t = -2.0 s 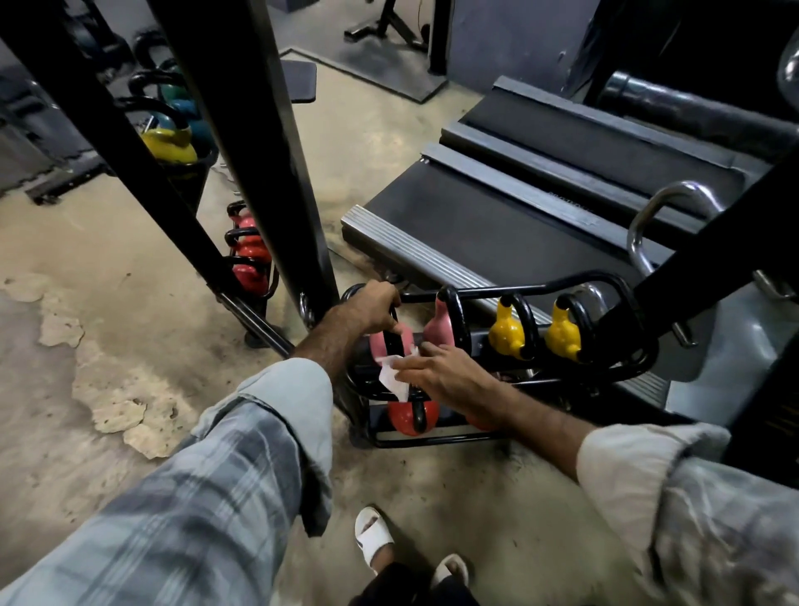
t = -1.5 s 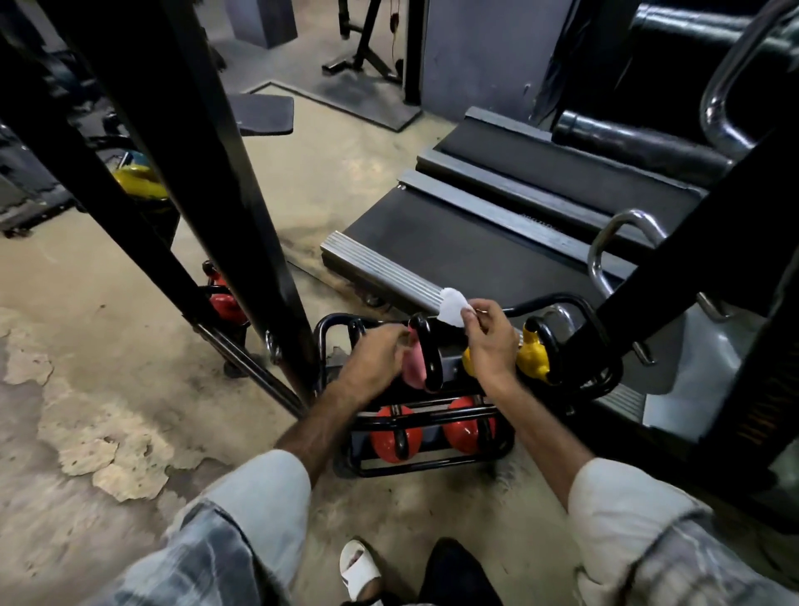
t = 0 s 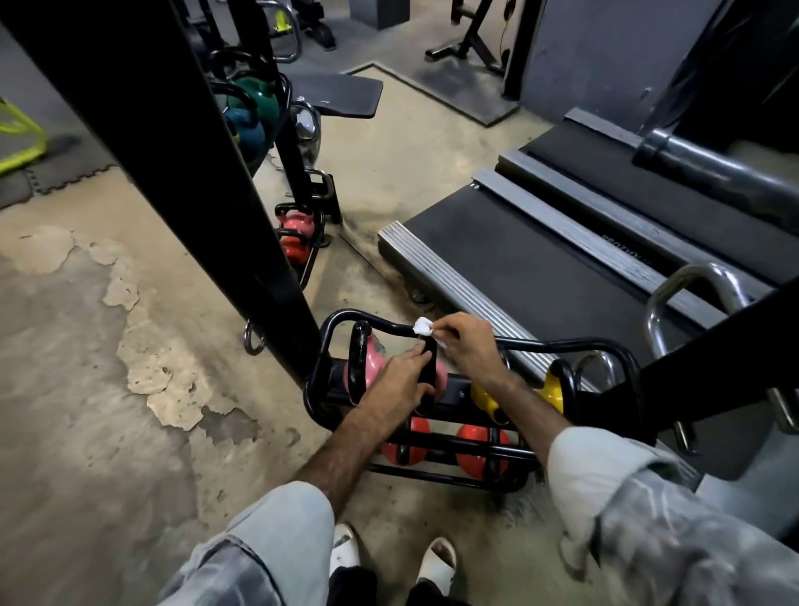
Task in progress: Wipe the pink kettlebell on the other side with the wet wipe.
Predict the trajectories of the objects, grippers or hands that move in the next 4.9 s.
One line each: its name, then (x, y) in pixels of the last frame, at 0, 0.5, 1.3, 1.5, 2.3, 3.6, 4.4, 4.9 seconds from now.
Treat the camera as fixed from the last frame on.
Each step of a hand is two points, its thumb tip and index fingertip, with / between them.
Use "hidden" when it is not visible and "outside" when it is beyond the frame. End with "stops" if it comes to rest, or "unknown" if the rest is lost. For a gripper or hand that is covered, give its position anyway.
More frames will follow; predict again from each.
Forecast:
white wet wipe: (423, 326) (421, 339) (436, 341) (443, 336) (431, 346) (420, 398) (436, 393) (408, 375)
left hand: (430, 390)/(429, 348) (431, 390)/(432, 349) (430, 389)/(428, 344) (431, 387)/(428, 345) (414, 361)/(429, 335) (440, 353)/(436, 334) (429, 338)/(431, 338) (430, 342)/(431, 339)
right hand: (435, 334)/(431, 329) (433, 343)/(416, 338) (434, 357)/(417, 352) (442, 359)/(433, 346) (444, 368)/(430, 350) (424, 412)/(420, 400) (436, 392)/(426, 388) (408, 394)/(402, 377)

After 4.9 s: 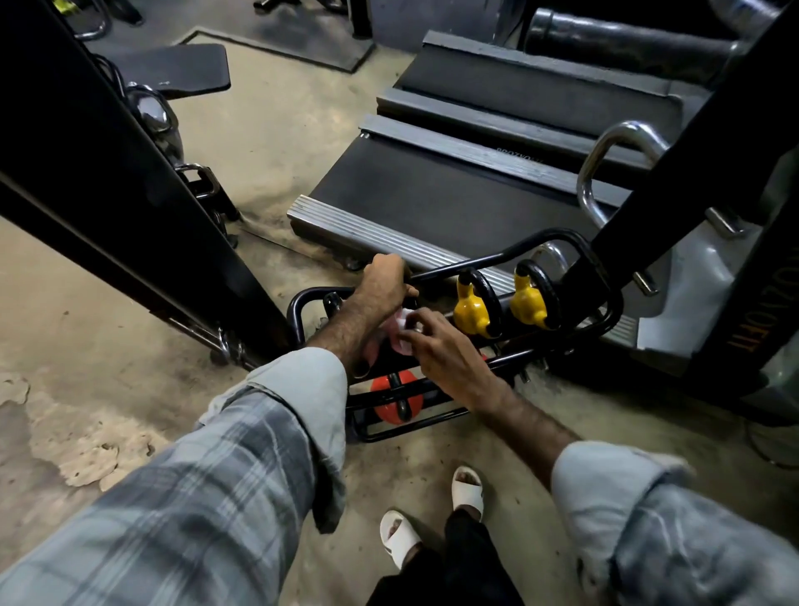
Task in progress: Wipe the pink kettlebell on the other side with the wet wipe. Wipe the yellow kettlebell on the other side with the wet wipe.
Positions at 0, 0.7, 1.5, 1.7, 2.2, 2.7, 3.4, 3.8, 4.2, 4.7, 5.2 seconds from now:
white wet wipe: (403, 325) (407, 342) (508, 317) (514, 288) (470, 275) (466, 284) (466, 280) (482, 269) (471, 266) (484, 273) (486, 268)
left hand: (409, 286)/(408, 284) (419, 289)/(409, 277) (410, 296)/(417, 286) (439, 305)/(458, 287) (498, 315)/(495, 293) (500, 306)/(497, 288) (497, 301)/(497, 288) (496, 305)/(501, 274) (496, 309)/(499, 273) (501, 308)/(504, 283) (501, 308)/(499, 281)
right hand: (412, 341)/(397, 330) (421, 362)/(414, 356) (518, 314)/(517, 299) (525, 294)/(524, 280) (483, 274)/(476, 273) (474, 269)/(467, 275) (475, 263)/(466, 269) (485, 280)/(480, 281) (474, 280)/(470, 277) (481, 283)/(475, 285) (486, 281)/(483, 279)

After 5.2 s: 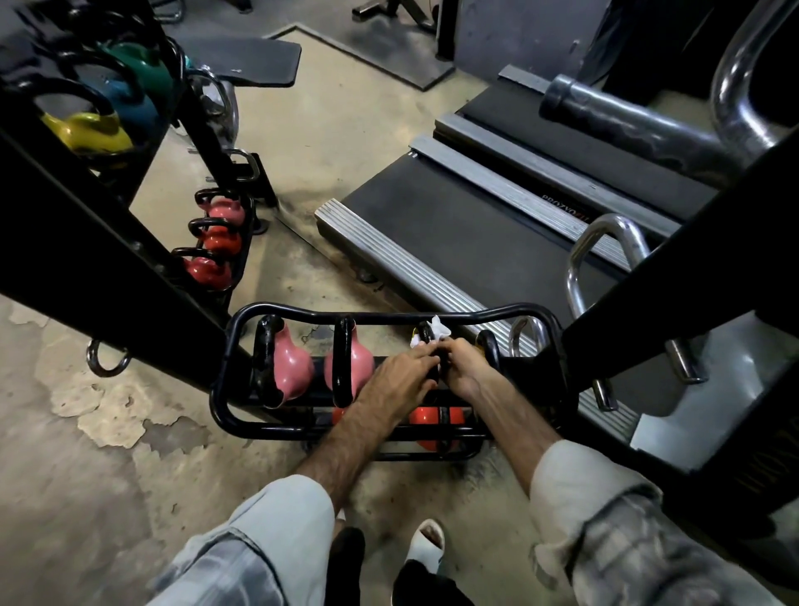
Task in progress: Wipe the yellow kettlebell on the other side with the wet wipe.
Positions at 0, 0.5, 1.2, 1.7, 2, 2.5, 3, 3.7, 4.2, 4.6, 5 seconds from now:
white wet wipe: (437, 330) (431, 333) (423, 353) (421, 400) (428, 383) (443, 374) (433, 384) (423, 390) (428, 383) (429, 386) (421, 378)
left hand: (434, 378)/(443, 348) (422, 360)/(425, 337) (416, 333)/(431, 330) (438, 355)/(431, 330) (434, 350)/(428, 340) (443, 372)/(429, 347) (439, 366)/(429, 340) (440, 365)/(432, 327) (441, 366)/(432, 328) (441, 366)/(429, 337) (433, 360)/(424, 331)
right hand: (436, 342)/(429, 341) (438, 348)/(434, 339) (423, 365)/(420, 353) (426, 414)/(419, 395) (439, 393)/(438, 387) (436, 371)/(431, 373) (425, 404)/(427, 386) (435, 396)/(437, 372) (413, 378)/(432, 369) (411, 389)/(417, 376) (406, 375)/(416, 365)

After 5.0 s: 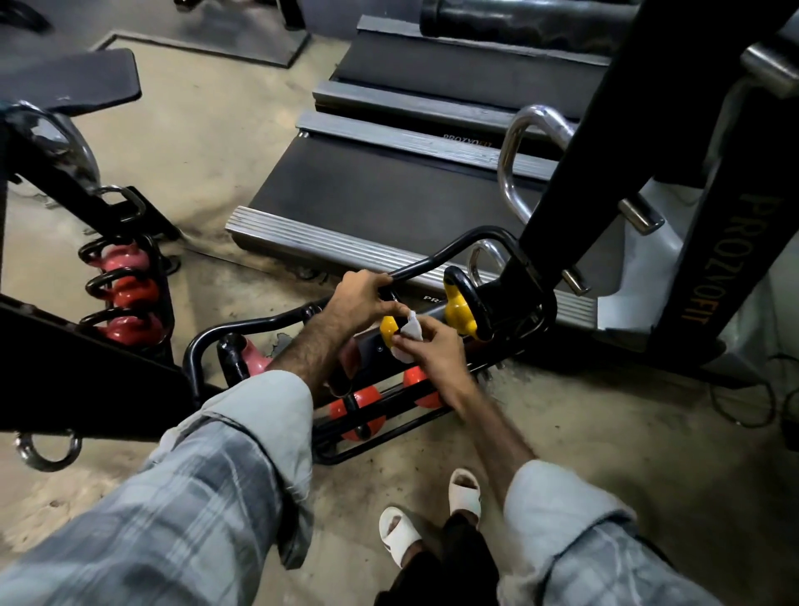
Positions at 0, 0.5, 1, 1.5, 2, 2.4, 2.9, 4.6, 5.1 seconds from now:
white wet wipe: (408, 334) (420, 325) (417, 330) (422, 353) (476, 266) (455, 271) (451, 281) (462, 273) (466, 275)
left hand: (413, 311)/(392, 290) (417, 312)/(394, 282) (410, 311)/(400, 283) (414, 313)/(404, 282) (449, 314)/(459, 303) (484, 323)/(481, 308) (479, 318)/(477, 293) (491, 303)/(482, 272) (488, 310)/(479, 279)
right hand: (393, 337)/(398, 323) (412, 328)/(418, 319) (421, 337)/(423, 330) (430, 362)/(428, 355) (491, 264)/(482, 257) (462, 275)/(460, 278) (459, 271)/(453, 274) (465, 272)/(451, 283) (452, 272)/(444, 285)

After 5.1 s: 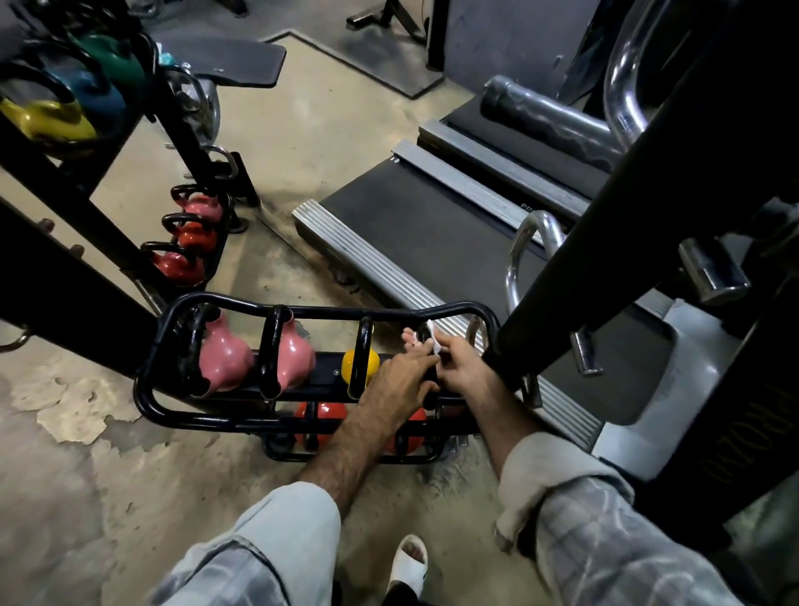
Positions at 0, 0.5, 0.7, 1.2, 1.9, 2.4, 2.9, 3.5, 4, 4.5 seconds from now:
white wet wipe: (433, 340) (423, 331) (424, 345) (429, 347) (429, 358) (427, 372) (428, 375) (430, 392) (421, 397) (431, 390)
left hand: (434, 382)/(440, 349) (428, 385)/(428, 345) (429, 379)/(420, 335) (423, 333)/(431, 322) (437, 340)/(432, 339) (440, 358)/(419, 352) (433, 363)/(414, 350) (435, 362)/(415, 348) (430, 360)/(410, 348) (437, 363)/(420, 350)
right hand: (422, 332)/(408, 341) (423, 328)/(427, 337) (429, 346)/(430, 343) (429, 362)/(430, 361) (425, 372)/(427, 371) (426, 384)/(437, 377) (425, 384)/(435, 378) (414, 397)/(431, 391) (421, 410)/(441, 379) (414, 396)/(439, 382)

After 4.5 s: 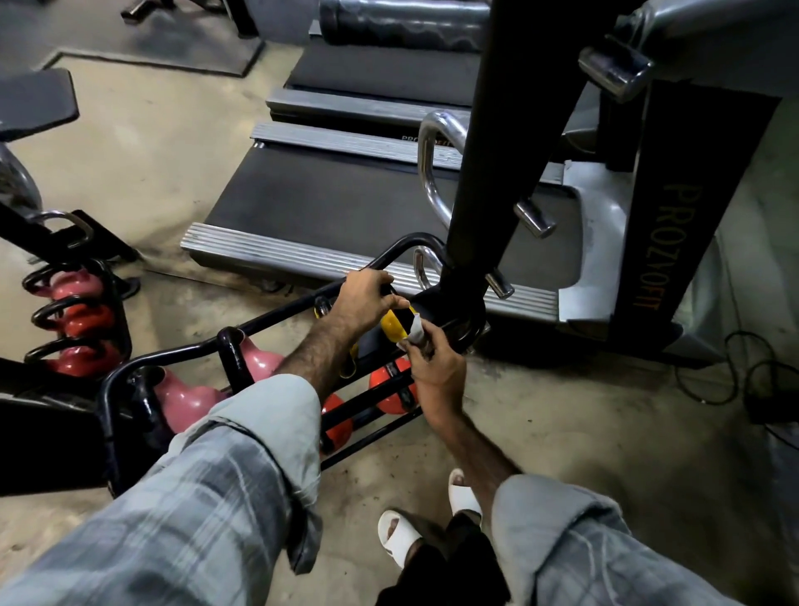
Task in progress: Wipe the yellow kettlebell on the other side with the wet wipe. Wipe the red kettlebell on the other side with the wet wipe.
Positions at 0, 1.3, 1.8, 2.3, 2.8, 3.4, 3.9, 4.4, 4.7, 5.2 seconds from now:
white wet wipe: (415, 330) (414, 327) (400, 332) (407, 357) (423, 340) (426, 336) (352, 422) (298, 524) (323, 448) (298, 401)
left hand: (408, 303)/(386, 300) (408, 303)/(384, 301) (408, 299)/(386, 297) (407, 303)/(385, 299) (407, 306)/(388, 290) (397, 304)/(388, 280) (307, 439)/(297, 412) (260, 560)/(261, 542) (293, 480)/(299, 477) (316, 425)/(306, 415)
right hand: (402, 343)/(418, 320) (418, 315)/(411, 325) (407, 347)/(399, 347) (418, 370)/(406, 367) (418, 356)/(419, 357) (425, 349)/(425, 344) (364, 420)/(362, 403) (307, 519)/(301, 513) (324, 444)/(322, 439) (300, 398)/(296, 396)

